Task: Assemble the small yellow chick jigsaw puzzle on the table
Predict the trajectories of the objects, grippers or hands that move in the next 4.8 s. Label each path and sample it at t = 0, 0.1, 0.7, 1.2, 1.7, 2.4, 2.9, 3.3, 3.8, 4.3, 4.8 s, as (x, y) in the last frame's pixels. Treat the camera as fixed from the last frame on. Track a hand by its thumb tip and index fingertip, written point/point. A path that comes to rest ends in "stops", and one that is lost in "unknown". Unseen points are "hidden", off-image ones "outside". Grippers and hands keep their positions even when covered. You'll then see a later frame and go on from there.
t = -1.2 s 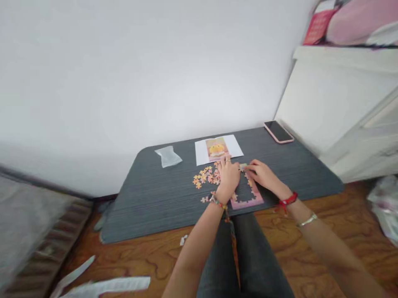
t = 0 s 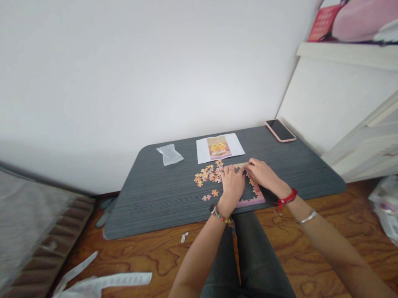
left hand: (244, 175)/(242, 171) (244, 176)/(243, 171) (230, 192)/(227, 182) (232, 191)/(228, 181) (192, 197)/(193, 190) (199, 201)/(201, 194) (198, 198)/(199, 192) (198, 198)/(200, 192) (199, 198)/(200, 192) (198, 188)/(200, 182) (203, 180)/(205, 181)
right hand: (248, 171)/(245, 171) (249, 171)/(246, 172) (254, 176)/(249, 170) (254, 175)/(250, 170) (223, 203)/(219, 201) (219, 194)/(220, 194) (228, 186)/(228, 187) (223, 176)/(222, 174) (213, 171)/(214, 172) (213, 168)/(213, 169) (213, 174)/(211, 174)

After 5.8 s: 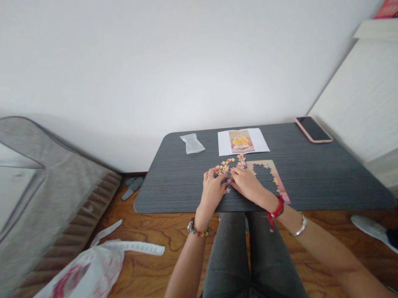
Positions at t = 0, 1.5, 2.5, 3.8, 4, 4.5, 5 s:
pale pink jigsaw piece: (229, 180) (242, 180) (248, 183) (259, 166) stops
left hand: (224, 183)/(228, 180) (236, 179)/(238, 182) (244, 185)/(246, 184) (258, 174)/(259, 169) (258, 175)/(260, 169) (257, 175)/(260, 168) (247, 173)/(250, 164)
right hand: (231, 181)/(232, 182) (243, 182)/(245, 183) (250, 185)/(250, 186) (262, 167)/(262, 167) (261, 166)/(262, 166) (265, 169)/(261, 169) (270, 166)/(262, 165)

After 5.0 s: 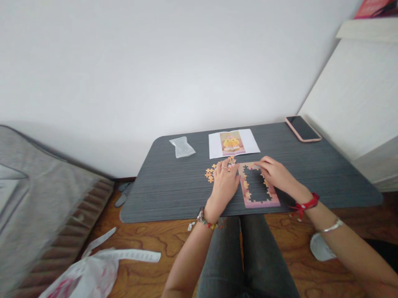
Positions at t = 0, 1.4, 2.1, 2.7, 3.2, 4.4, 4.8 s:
left hand: (238, 176)/(240, 166) (212, 196)/(214, 196) (212, 198)/(214, 196) (211, 197)/(214, 199) (210, 197)/(214, 199) (212, 193)/(214, 192) (207, 187)/(210, 183)
right hand: (261, 167)/(254, 167) (222, 196)/(220, 196) (221, 195)/(222, 196) (223, 195)/(223, 198) (223, 194)/(223, 197) (234, 188)/(233, 188) (232, 182)/(231, 180)

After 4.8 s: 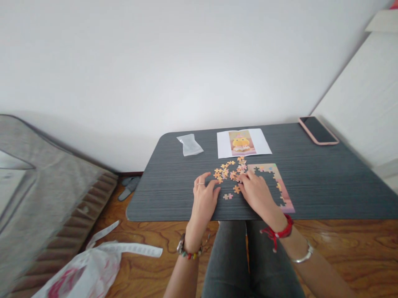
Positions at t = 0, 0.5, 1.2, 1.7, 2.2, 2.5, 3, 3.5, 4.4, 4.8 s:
peach jigsaw piece: (234, 175) (234, 175) (233, 183) (231, 186) stops
left hand: (216, 187)/(219, 183) (214, 193)/(216, 189) (215, 195)/(218, 191) (213, 194)/(215, 190) (222, 185)/(224, 176) (220, 188)/(224, 180) (222, 184)/(223, 182) (223, 183)/(222, 181) (217, 187)/(216, 182) (225, 183)/(227, 178)
right hand: (242, 183)/(240, 181) (242, 182)/(241, 182) (234, 185)/(235, 184) (243, 176)/(240, 171) (236, 180)/(232, 178) (237, 181)/(233, 179) (235, 183)/(232, 182) (235, 185)/(232, 182) (246, 175)/(243, 172) (250, 179)/(245, 176)

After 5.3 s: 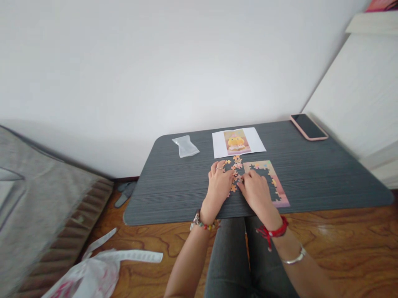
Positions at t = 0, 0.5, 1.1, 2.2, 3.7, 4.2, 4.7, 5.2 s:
left hand: (231, 176)/(235, 175) (229, 180)/(237, 174) (233, 182)/(238, 181) (221, 182)/(224, 181) (225, 179)/(227, 172) (204, 197)/(207, 191) (199, 202)/(202, 197) (197, 200)/(200, 195)
right hand: (240, 182)/(243, 181) (243, 180)/(244, 181) (241, 185)/(241, 186) (238, 184)/(237, 185) (250, 156)/(250, 156) (266, 153)/(264, 156) (243, 159)/(242, 161) (239, 160)/(239, 163)

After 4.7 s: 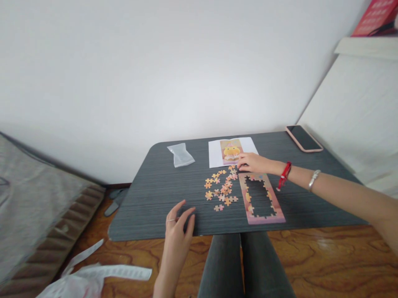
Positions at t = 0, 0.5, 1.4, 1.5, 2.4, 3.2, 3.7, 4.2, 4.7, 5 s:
pale yellow jigsaw piece: hidden (236, 169) (259, 188) (264, 196) (262, 202) (260, 198) (259, 200) (256, 191) (254, 187) (250, 180)
left hand: (191, 216)/(195, 210) (190, 214)/(193, 208) (234, 196)/(238, 191) (248, 196)/(252, 193) (254, 202)/(258, 203) (252, 196)/(256, 197) (251, 194)/(256, 197) (245, 190)/(250, 186) (249, 190)/(251, 188) (245, 185)/(247, 180)
right hand: (240, 169)/(238, 172) (236, 170)/(235, 174) (267, 189)/(266, 192) (270, 198)/(270, 201) (269, 205)/(266, 205) (266, 200)/(260, 196) (266, 202)/(260, 202) (263, 196)/(260, 198) (260, 191)/(257, 193) (255, 183)/(254, 184)

